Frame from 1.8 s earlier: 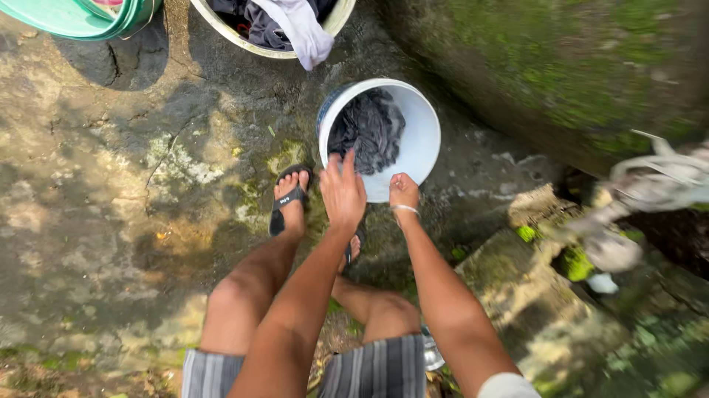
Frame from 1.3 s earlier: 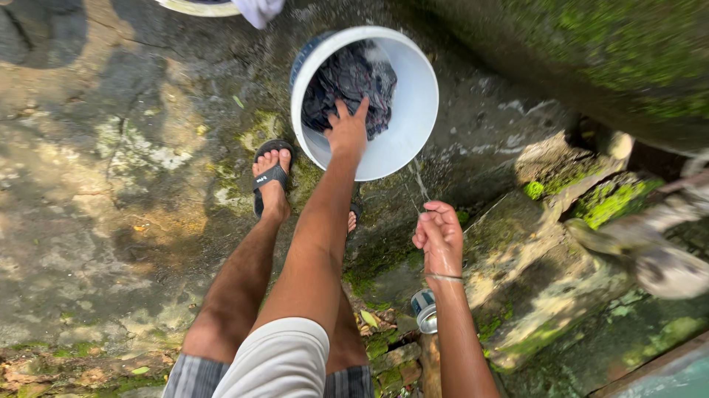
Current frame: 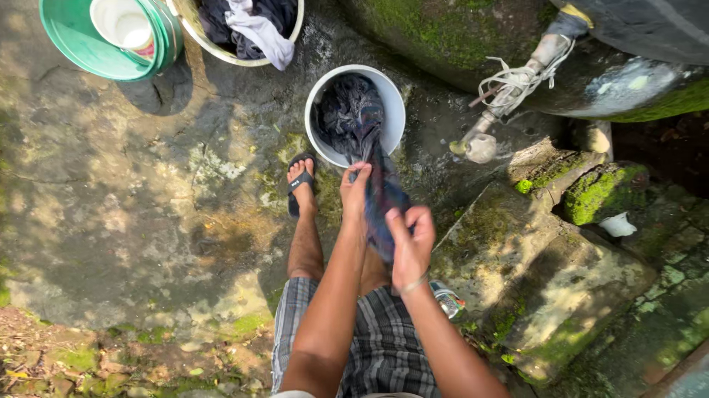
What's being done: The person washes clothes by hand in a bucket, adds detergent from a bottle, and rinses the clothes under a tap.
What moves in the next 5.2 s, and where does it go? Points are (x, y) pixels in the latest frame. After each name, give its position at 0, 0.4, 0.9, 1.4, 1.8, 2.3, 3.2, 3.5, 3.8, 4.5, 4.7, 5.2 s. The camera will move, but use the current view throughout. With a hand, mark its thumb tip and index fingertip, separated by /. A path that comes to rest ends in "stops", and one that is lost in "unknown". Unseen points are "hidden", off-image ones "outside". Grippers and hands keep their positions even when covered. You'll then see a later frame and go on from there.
dark striped wet garment: (369, 155) (377, 150) (391, 121) (371, 81) (369, 105) (362, 116) (373, 102) (373, 103) (362, 108) (363, 98) (366, 94) (371, 113)
left hand: (374, 167)/(370, 161) (351, 166)/(349, 161) (364, 143)/(378, 148) (390, 122)/(383, 145) (370, 137)/(361, 138) (361, 171)/(362, 173) (381, 171)/(371, 178) (393, 147)/(385, 163) (384, 158)/(379, 172) (350, 149)/(345, 142) (357, 162)/(358, 147) (364, 250)/(363, 240)
right hand: (391, 210)/(406, 219) (428, 175)/(412, 175) (416, 157)/(396, 143) (392, 128)/(384, 136) (389, 158)/(391, 153) (382, 167)/(370, 160) (391, 175)/(379, 161) (405, 165)/(385, 162) (397, 155)/(379, 168) (360, 168)/(345, 172) (366, 167)/(357, 176) (345, 130)/(345, 138)

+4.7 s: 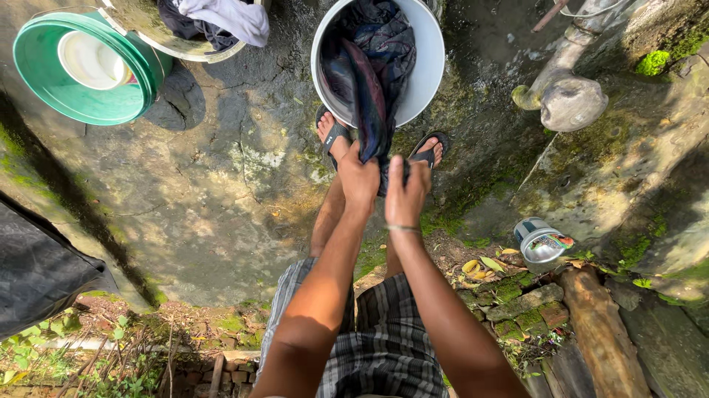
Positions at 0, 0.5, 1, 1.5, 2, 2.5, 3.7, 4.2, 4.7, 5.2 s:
dark striped wet garment: (369, 83) (376, 107) (413, 141) (393, 127) (432, 215) (372, 271) (351, 81) (366, 75) (362, 90) (361, 132)
left hand: (380, 162)/(378, 143) (391, 273)/(389, 263) (394, 169)/(353, 135) (401, 172)/(398, 137) outside/(488, 386) outside (365, 93)/(369, 103) (393, 117)/(398, 124) (375, 113)/(367, 109) (403, 238)/(390, 228)
right hand: (394, 161)/(391, 169) (369, 119)/(371, 128) (452, 185)/(442, 165) (492, 170)/(418, 145) (485, 162)/(436, 152) (472, 223)/(444, 209) (402, 123)/(397, 128) (415, 71)/(411, 78) (368, 165)/(386, 138) (382, 111)/(369, 120)

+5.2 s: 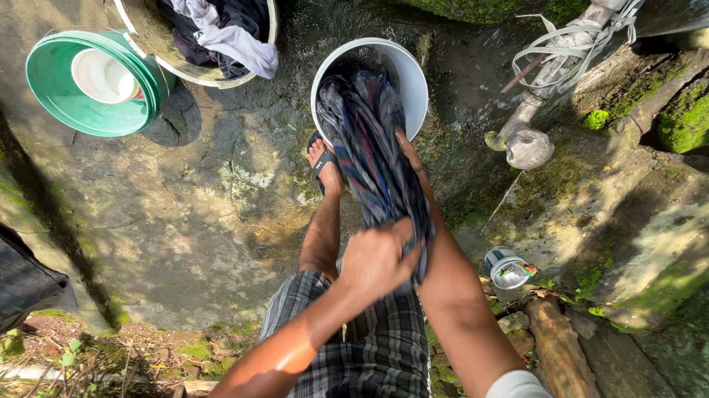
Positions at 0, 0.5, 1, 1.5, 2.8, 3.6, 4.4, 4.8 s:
dark striped wet garment: (373, 149) (391, 135) (363, 106) (360, 105) (381, 177) (368, 102) (370, 160) (394, 143)
left hand: (417, 247)/(404, 238) (389, 114)/(367, 91) (364, 126)/(377, 148) (396, 116)/(399, 111) (336, 258)/(342, 270) (403, 147)/(383, 140) (373, 304)/(373, 286) (373, 200)/(375, 145)
right hand: (389, 130)/(375, 137) (447, 143)/(413, 126) (394, 134)/(383, 141) (403, 157)/(396, 168) (418, 126)/(404, 136) (393, 157)/(410, 155) (404, 113)/(399, 118) (449, 178)/(438, 172)

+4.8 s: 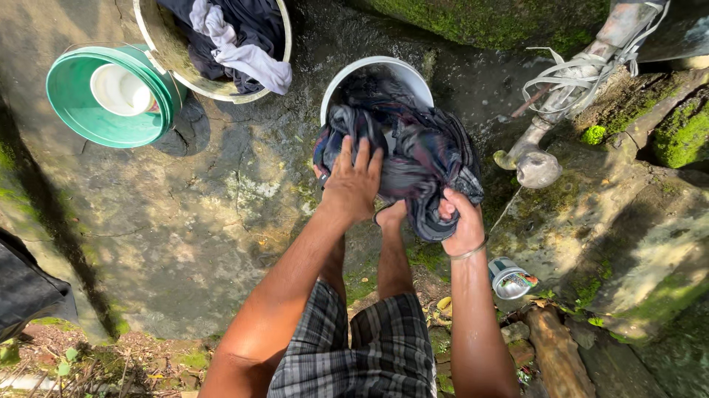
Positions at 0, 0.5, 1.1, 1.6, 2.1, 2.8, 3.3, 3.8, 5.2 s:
dark striped wet garment: (404, 155) (381, 115) (370, 123) (382, 144) (384, 116) (391, 123) (390, 119) (385, 120) (390, 137)
left hand: (386, 212)/(387, 158) (405, 179)/(386, 160) (401, 201)/(383, 210) (394, 215)/(378, 185) (400, 153)/(398, 133) (395, 122)/(383, 109) (421, 145)/(414, 149) (402, 143)/(408, 155) (421, 265)/(410, 255)
right hand: (459, 187)/(447, 181) (412, 157)/(398, 145) (380, 142)/(378, 148) (406, 147)/(386, 149) (426, 180)/(405, 163) (414, 182)/(412, 166) (430, 144)/(412, 133) (414, 171)/(421, 162) (388, 151)/(391, 156)

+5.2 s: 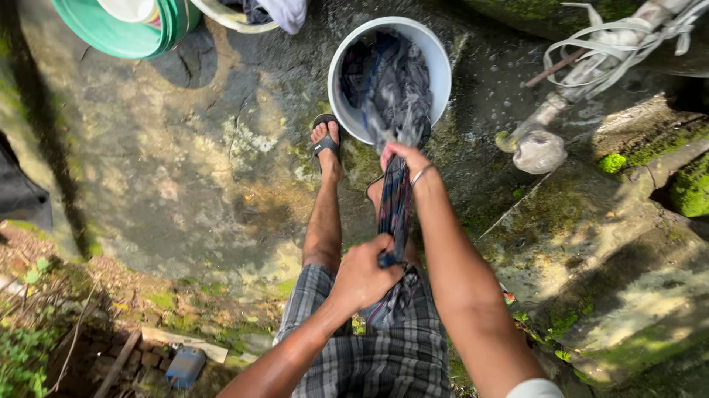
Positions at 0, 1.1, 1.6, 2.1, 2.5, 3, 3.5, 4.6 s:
dark striped wet garment: (393, 127) (376, 113) (378, 116) (370, 128) (363, 136) (383, 144) (374, 153) (360, 130)
left hand: (398, 272)/(388, 258) (383, 119)/(383, 116) (370, 191)/(380, 178) (384, 140)/(383, 118) (366, 216)/(383, 206) (405, 123)/(401, 111) (359, 153)/(361, 135) (408, 166)/(399, 159)
right hand: (386, 144)/(388, 150) (364, 195)/(377, 167) (417, 132)/(400, 136) (450, 184)/(435, 173) (414, 109)/(392, 114) (438, 171)/(409, 155) (410, 141)/(407, 141) (441, 170)/(422, 168)

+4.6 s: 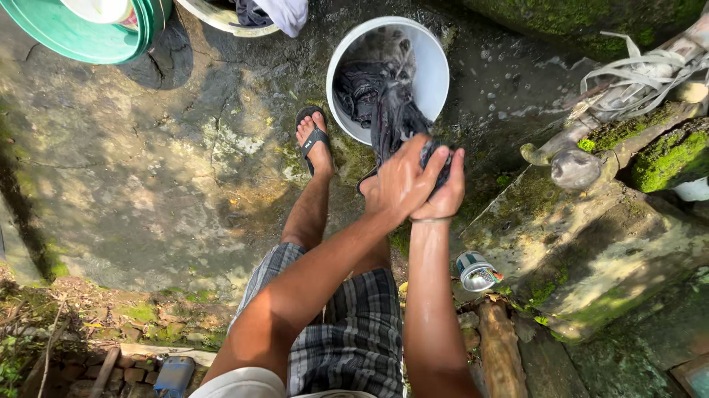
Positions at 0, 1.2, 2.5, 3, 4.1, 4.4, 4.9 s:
dark striped wet garment: (388, 116) (387, 127) (414, 85) (403, 78) (410, 68) (399, 57) (419, 96)
left hand: (440, 149)/(428, 143) (426, 232)/(415, 211) (377, 170)/(380, 152) (393, 146)/(393, 130) (387, 159)/(387, 147) (397, 163)/(398, 148) (403, 167)/(398, 163)
right hand: (464, 153)/(446, 152) (441, 85)/(404, 101) (391, 50)/(416, 28) (426, 68)/(439, 70) (417, 39)/(433, 36) (384, 93)/(396, 80) (427, 35)/(442, 31)

